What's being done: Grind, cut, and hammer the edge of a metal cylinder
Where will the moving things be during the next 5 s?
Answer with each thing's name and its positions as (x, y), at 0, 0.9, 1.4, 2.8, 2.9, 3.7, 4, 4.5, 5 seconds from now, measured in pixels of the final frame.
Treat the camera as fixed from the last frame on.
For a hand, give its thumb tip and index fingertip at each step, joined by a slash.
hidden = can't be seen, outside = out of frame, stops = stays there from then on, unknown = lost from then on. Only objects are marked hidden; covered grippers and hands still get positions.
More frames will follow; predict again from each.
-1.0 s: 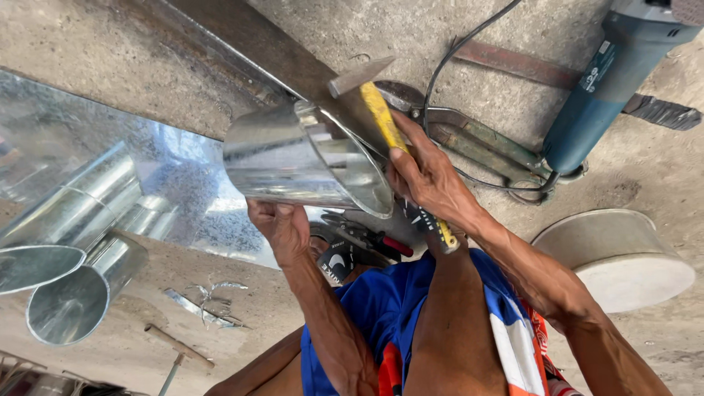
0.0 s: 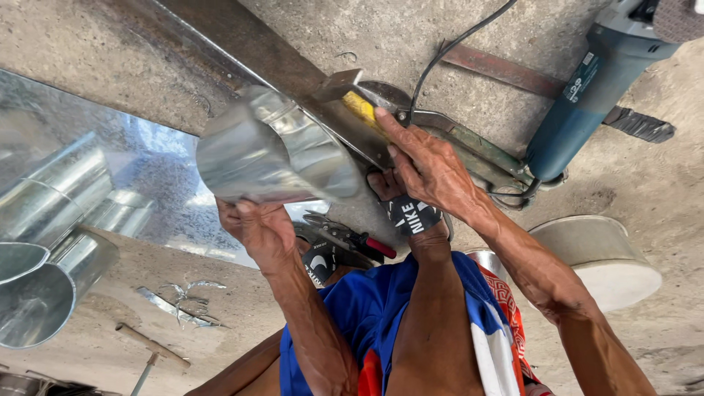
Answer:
short galvanized metal cylinder with slanted rim: (277, 152) (296, 163) (289, 158) (291, 159) (289, 159) (291, 162) (289, 156) (286, 151) (273, 163)
hammer with yellow handle: (372, 117) (380, 125) (381, 124) (400, 141) (390, 140) (404, 110) (384, 139) (367, 123) (409, 108)
left hand: (242, 207)/(220, 179) (259, 216)/(238, 195) (253, 211)/(230, 188) (256, 211)/(228, 190) (253, 210)/(228, 187) (257, 211)/(227, 192) (254, 211)/(226, 189) (251, 207)/(222, 184) (218, 202)/(213, 183)
right hand: (397, 157)/(381, 122) (406, 160)/(389, 124) (407, 162)/(393, 127) (413, 159)/(401, 124) (405, 167)/(388, 130) (432, 160)/(417, 127) (411, 173)/(391, 148) (404, 157)/(374, 131) (439, 154)/(427, 122)

